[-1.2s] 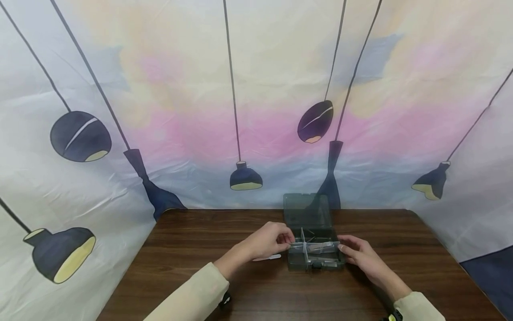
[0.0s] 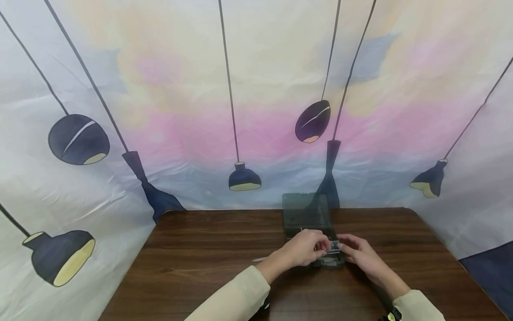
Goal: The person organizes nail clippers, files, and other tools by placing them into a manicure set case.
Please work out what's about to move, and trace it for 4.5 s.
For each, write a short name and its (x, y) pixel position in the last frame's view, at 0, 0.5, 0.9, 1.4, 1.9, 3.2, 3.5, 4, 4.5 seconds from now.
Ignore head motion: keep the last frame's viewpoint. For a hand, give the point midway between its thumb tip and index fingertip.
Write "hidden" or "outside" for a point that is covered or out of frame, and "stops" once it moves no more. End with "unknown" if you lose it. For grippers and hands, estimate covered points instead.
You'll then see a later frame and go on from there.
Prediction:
white-handled nail file: (261, 259) (261, 259) (261, 259) (261, 259) (273, 257) (286, 249) (300, 247) (322, 243) hidden
left hand: (322, 254) (321, 251) (302, 243) (278, 245) (267, 258) (281, 250) (293, 249) (314, 246) unknown

